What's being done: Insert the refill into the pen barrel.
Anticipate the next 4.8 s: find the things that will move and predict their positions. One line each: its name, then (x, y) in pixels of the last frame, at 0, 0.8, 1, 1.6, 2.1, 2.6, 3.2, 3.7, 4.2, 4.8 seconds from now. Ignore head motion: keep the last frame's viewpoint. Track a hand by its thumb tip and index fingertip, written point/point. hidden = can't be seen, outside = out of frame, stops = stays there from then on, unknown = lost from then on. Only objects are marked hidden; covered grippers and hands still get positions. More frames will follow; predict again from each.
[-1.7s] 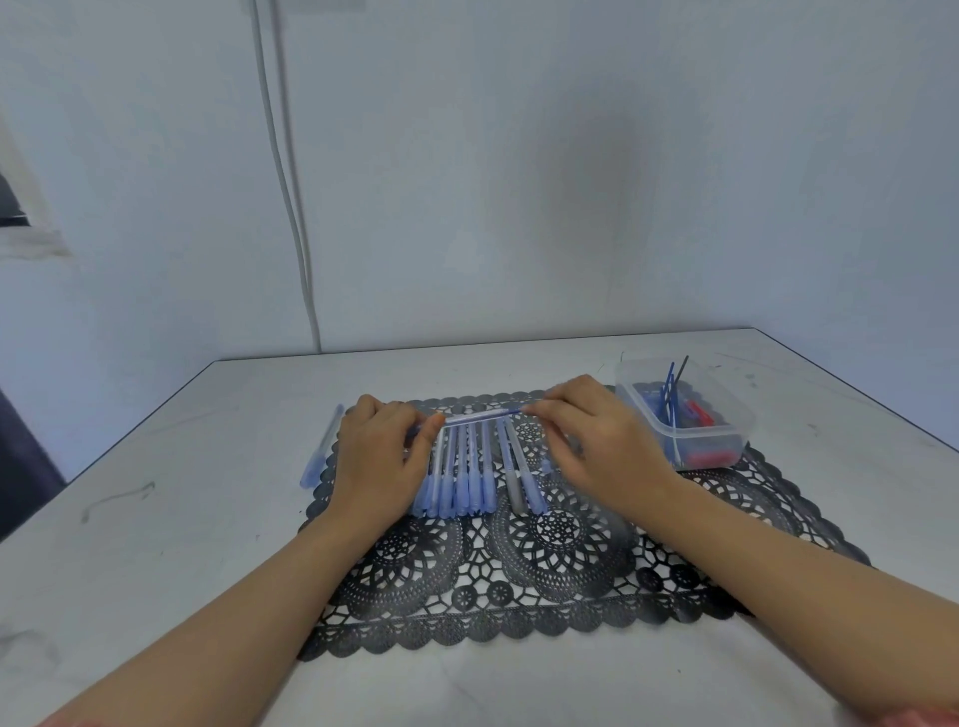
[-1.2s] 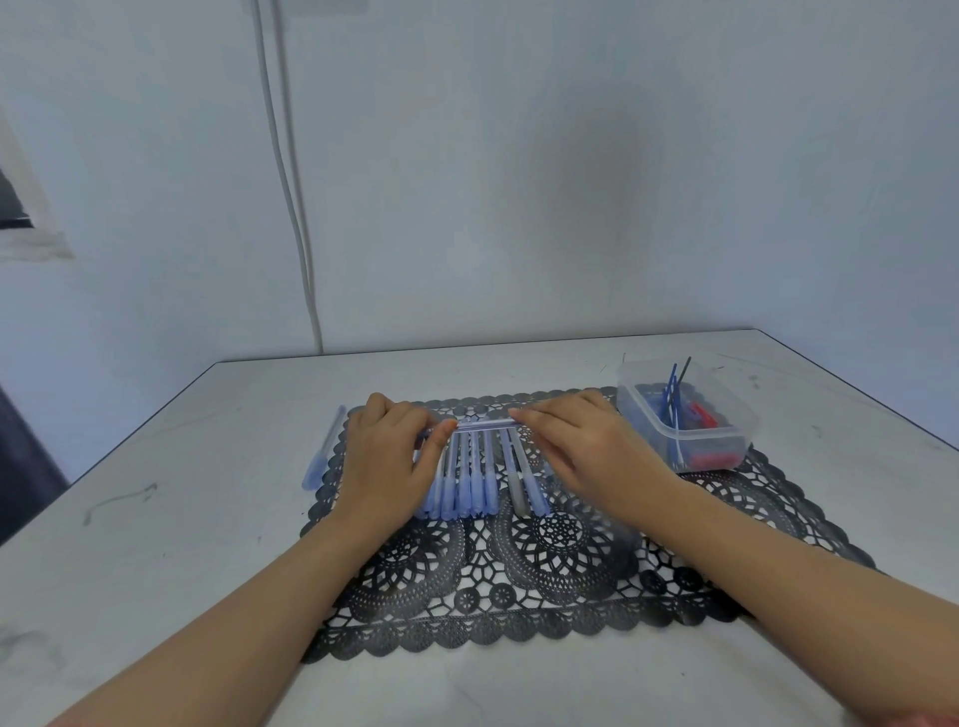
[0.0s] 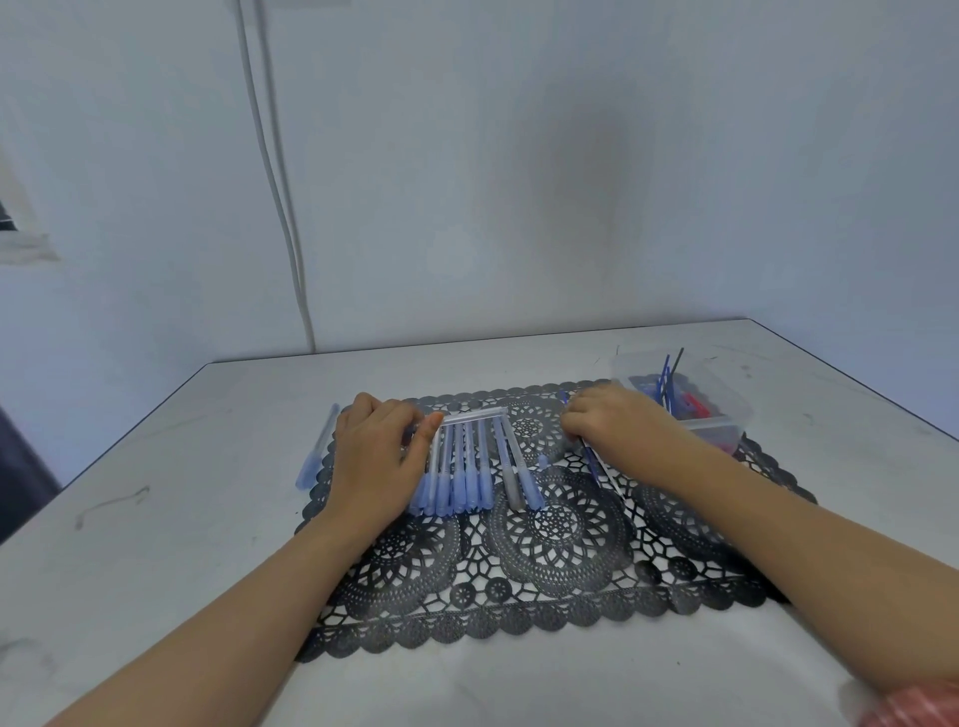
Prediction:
blue ink refill: (662, 384) (662, 384) (662, 384) (660, 397) (659, 396) (627, 338) (525, 407) (528, 412) stops
right hand: (592, 442)/(576, 443) (592, 432)/(562, 436) (589, 396)/(566, 403) (682, 390)/(640, 394) (678, 383)/(656, 389) (638, 336)/(625, 330) (561, 401)/(498, 375) (564, 403)/(505, 380) (556, 407)/(505, 387) (538, 402)/(549, 390)

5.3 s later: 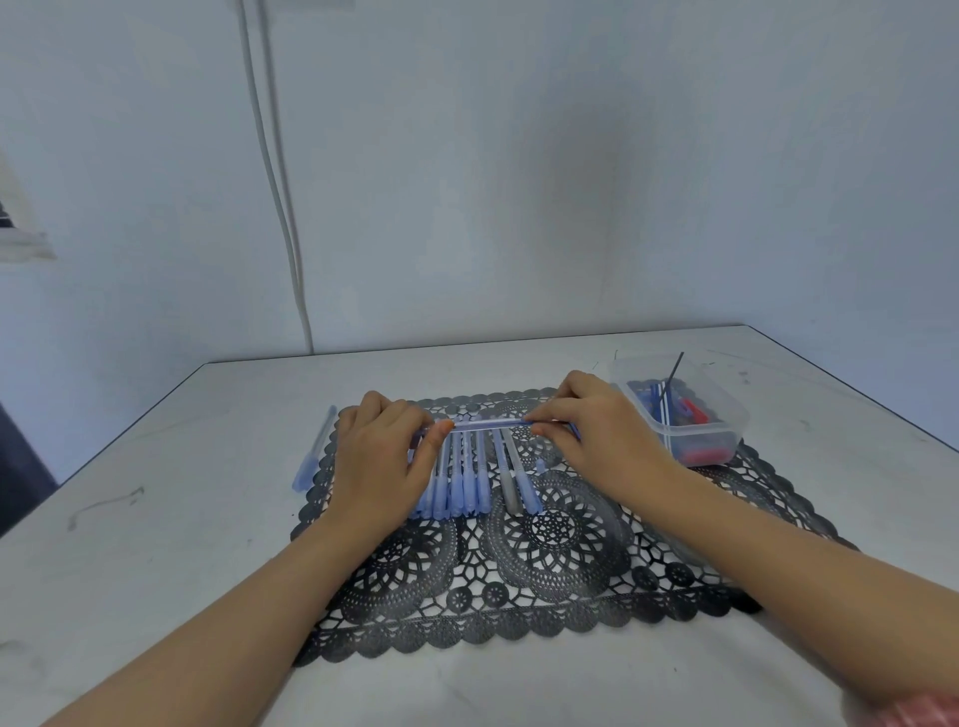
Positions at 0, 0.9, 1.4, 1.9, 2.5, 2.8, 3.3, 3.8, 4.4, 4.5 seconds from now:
blue ink refill: (506, 423) (485, 428) (482, 429) (472, 426) (474, 424) hidden hidden hidden hidden hidden
small blue pen end cap: (541, 465) (541, 465) (541, 465) (538, 462) (527, 422) (531, 422) stops
right hand: (534, 426)/(525, 411) (529, 427)/(514, 412) (538, 426)/(520, 418) (536, 464)/(520, 449) (538, 427)/(525, 417) (537, 424)/(524, 413) (536, 423)/(523, 414) (533, 421)/(521, 413) (531, 413)/(525, 442) (536, 406)/(527, 438)

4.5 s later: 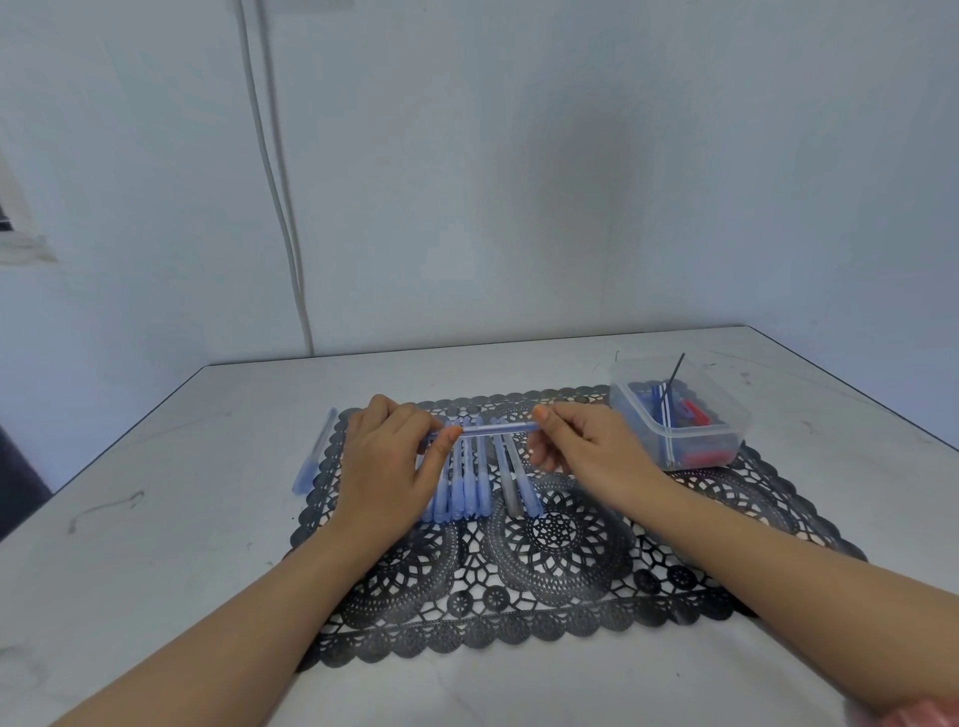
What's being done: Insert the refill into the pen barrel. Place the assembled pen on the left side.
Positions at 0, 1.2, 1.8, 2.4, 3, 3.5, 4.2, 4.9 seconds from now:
translucent blue pen barrel: (466, 430) (467, 431) (468, 436) (455, 434) (314, 418) (295, 448) (303, 452) (303, 452)
translucent blue pen barrel: (521, 472) (521, 472) (521, 472) (521, 472) (521, 472) (520, 463) (525, 459) (537, 417)
small blue pen end cap: (535, 427) (527, 428) (524, 432) (522, 436) (343, 365) (320, 409) (331, 411) hidden
left hand: (450, 423)/(434, 442) (451, 419)/(434, 441) (458, 422)/(435, 440) (441, 425)/(436, 422) (319, 414)/(317, 420) (298, 449)/(294, 462) (299, 436)/(303, 451) (348, 403)/(352, 403)
right hand: (536, 408)/(527, 440) (523, 427)/(518, 425) (530, 426)/(537, 453) (520, 448)/(506, 412) (513, 462)/(505, 460) (513, 463)/(505, 461) (520, 467)/(526, 474) (540, 449)/(519, 365)

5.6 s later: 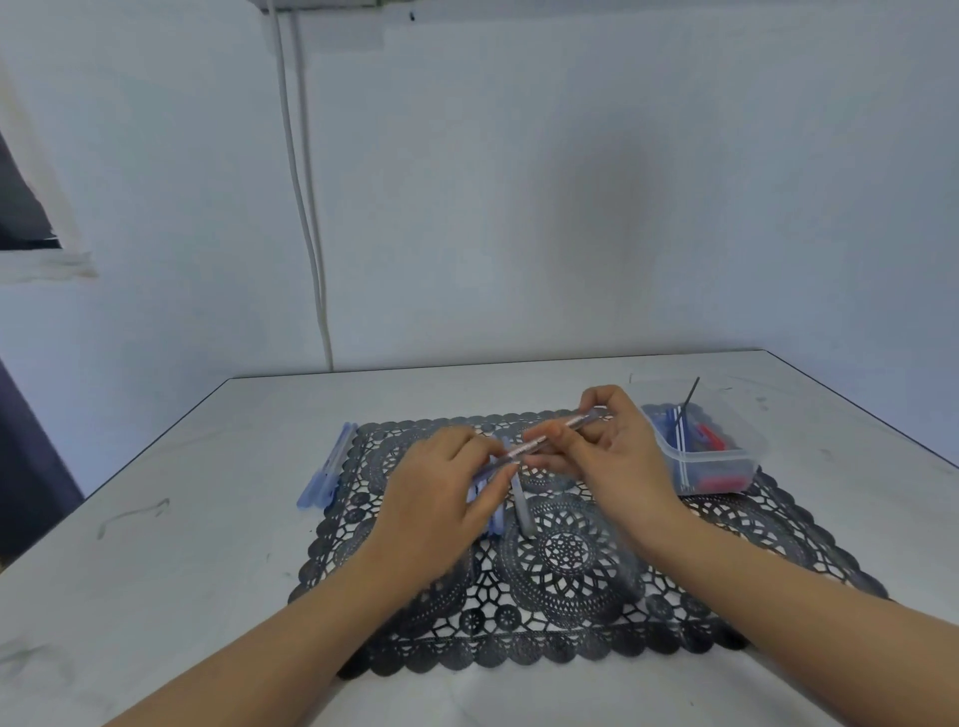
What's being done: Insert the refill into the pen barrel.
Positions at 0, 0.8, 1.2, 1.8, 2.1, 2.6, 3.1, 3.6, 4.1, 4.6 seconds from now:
translucent blue pen barrel: (532, 444) (495, 455) (496, 461) (493, 466) (484, 461) stops
small blue pen end cap: (595, 412) hidden hidden hidden hidden hidden (538, 454) stops
left hand: (511, 464)/(503, 456) (488, 450)/(468, 463) (484, 448)/(459, 480) (485, 458)/(457, 479) (483, 448)/(451, 475) (482, 451)/(451, 481) (478, 459)/(446, 487) stops
right hand: (549, 423)/(572, 408) (544, 448)/(547, 437) (545, 446)/(546, 443) (549, 460)/(530, 429) (537, 465)/(527, 436) (545, 456)/(527, 435) (543, 457)/(533, 443) (545, 464)/(534, 457) (550, 467)/(535, 461) (552, 457)/(537, 446)

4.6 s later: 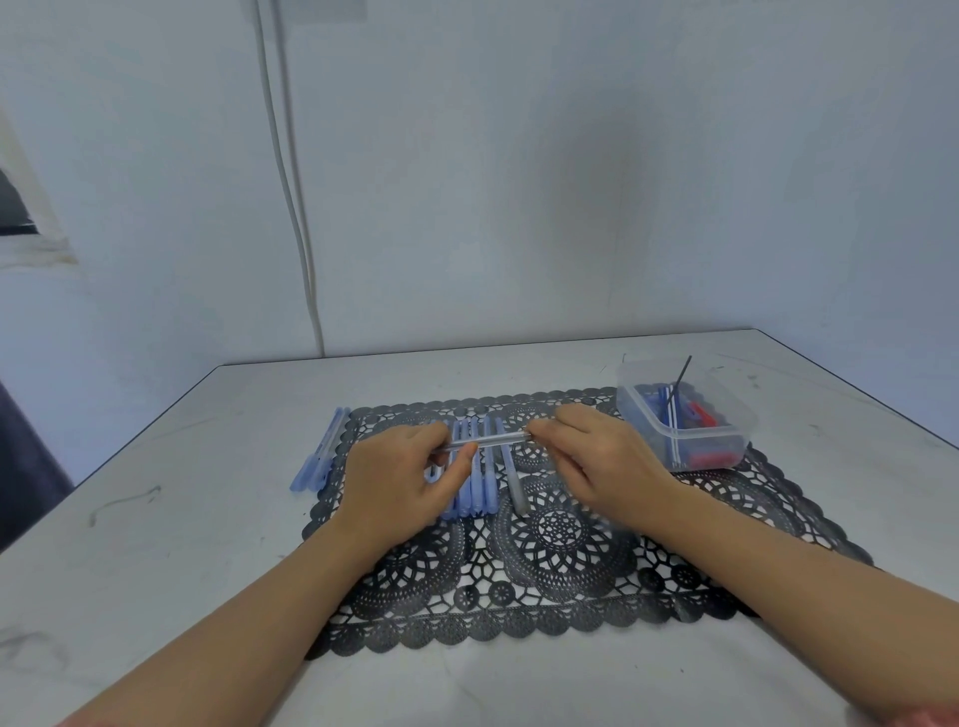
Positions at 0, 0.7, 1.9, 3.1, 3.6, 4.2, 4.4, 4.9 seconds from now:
translucent blue pen barrel: (470, 442) (446, 429) (457, 435) stops
small blue pen end cap: (530, 435) (542, 427) (537, 480) stops
black ink refill: hidden hidden (494, 426) (544, 412) (585, 411) (591, 460) (592, 460) (588, 453)
left hand: (468, 439)/(441, 464) (447, 428)/(420, 459) (460, 434)/(429, 462) stops
right hand: (545, 436)/(530, 426) (537, 425)/(539, 413) (540, 430)/(516, 412) (597, 412)/(563, 404) (614, 427)/(596, 425) (592, 446)/(573, 451) (588, 438)/(567, 440) (626, 371)/(600, 375)

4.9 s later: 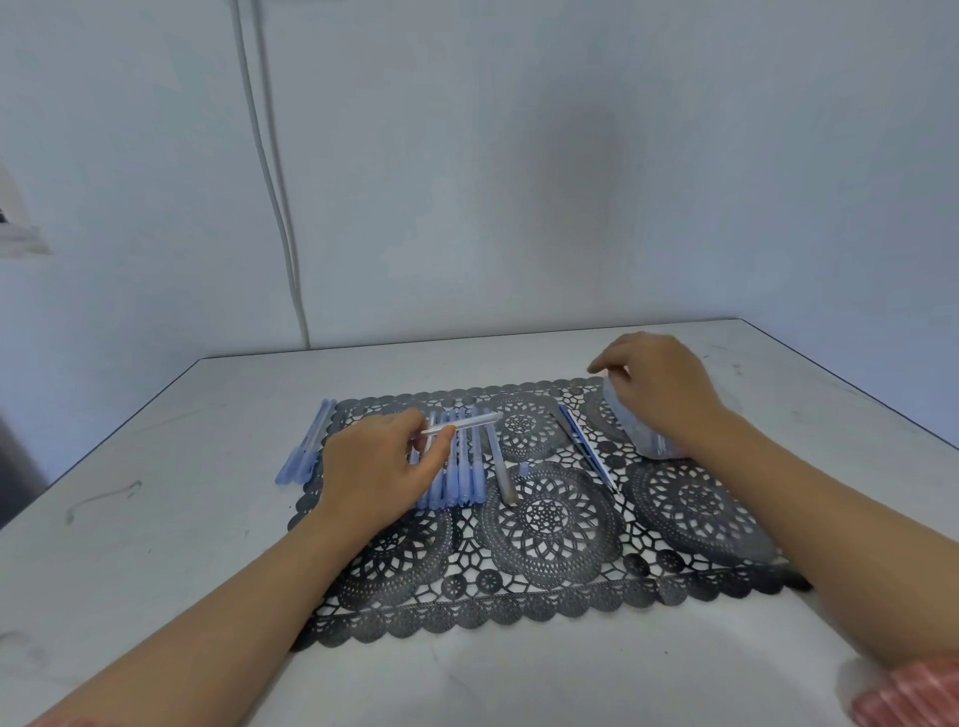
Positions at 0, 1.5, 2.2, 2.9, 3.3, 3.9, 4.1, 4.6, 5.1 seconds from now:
black ink refill: hidden (625, 345) (521, 411) (523, 409) (524, 410) (529, 403) (533, 399) (536, 398) (529, 404)
right hand: (613, 360)/(587, 364) (644, 349)/(603, 327) (571, 429)/(498, 404) (576, 429)/(507, 401) (579, 430)/(510, 403) (540, 403)/(551, 398) (539, 392)/(556, 395) (539, 392)/(563, 395) (544, 402)/(555, 399)

